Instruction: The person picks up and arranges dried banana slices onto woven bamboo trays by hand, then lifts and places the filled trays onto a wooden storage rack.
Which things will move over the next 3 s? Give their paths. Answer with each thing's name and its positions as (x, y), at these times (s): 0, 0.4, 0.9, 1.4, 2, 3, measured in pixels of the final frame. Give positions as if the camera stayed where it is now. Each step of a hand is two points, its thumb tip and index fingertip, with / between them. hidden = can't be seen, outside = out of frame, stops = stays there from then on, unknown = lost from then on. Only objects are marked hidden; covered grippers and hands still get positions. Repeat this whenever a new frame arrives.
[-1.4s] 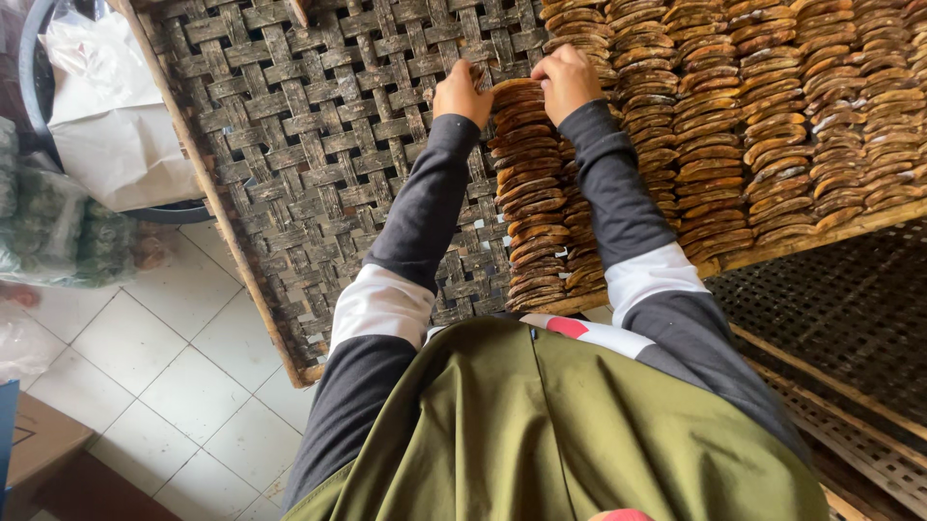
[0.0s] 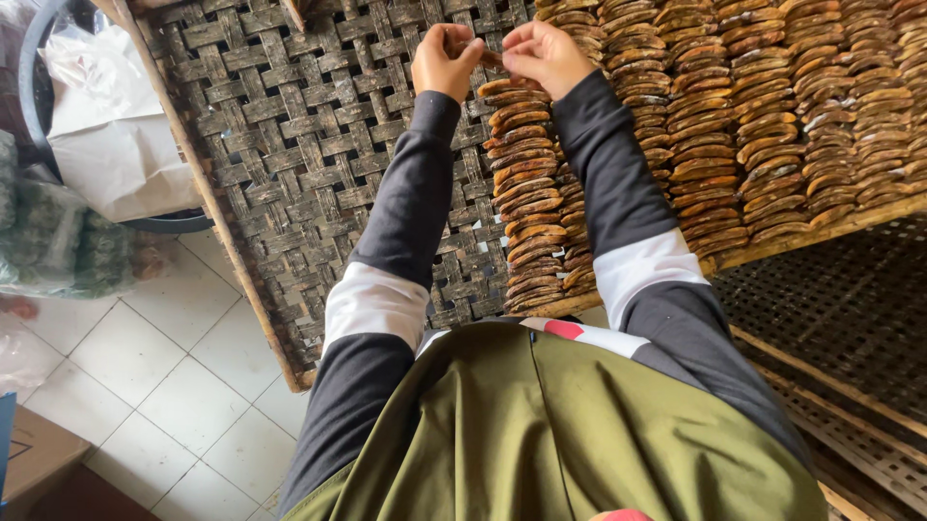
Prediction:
dried banana slice: (492, 59) (508, 78) stops
dried banana slice: hidden hidden (473, 60) (502, 41) (511, 49) (509, 69)
dried banana slice: hidden (429, 104) (472, 107) (451, 107) (427, 108) (469, 75)
left hand: (481, 42)/(470, 35) (491, 78)/(484, 77) (473, 59)/(473, 24) (491, 55)/(484, 41) (490, 61)/(486, 56) (465, 66)/(451, 11)
right hand: (509, 53)/(508, 46) (527, 76)/(526, 67) (519, 48)/(524, 31) (524, 33)/(523, 22) (529, 52)/(527, 39) (534, 59)/(532, 39)

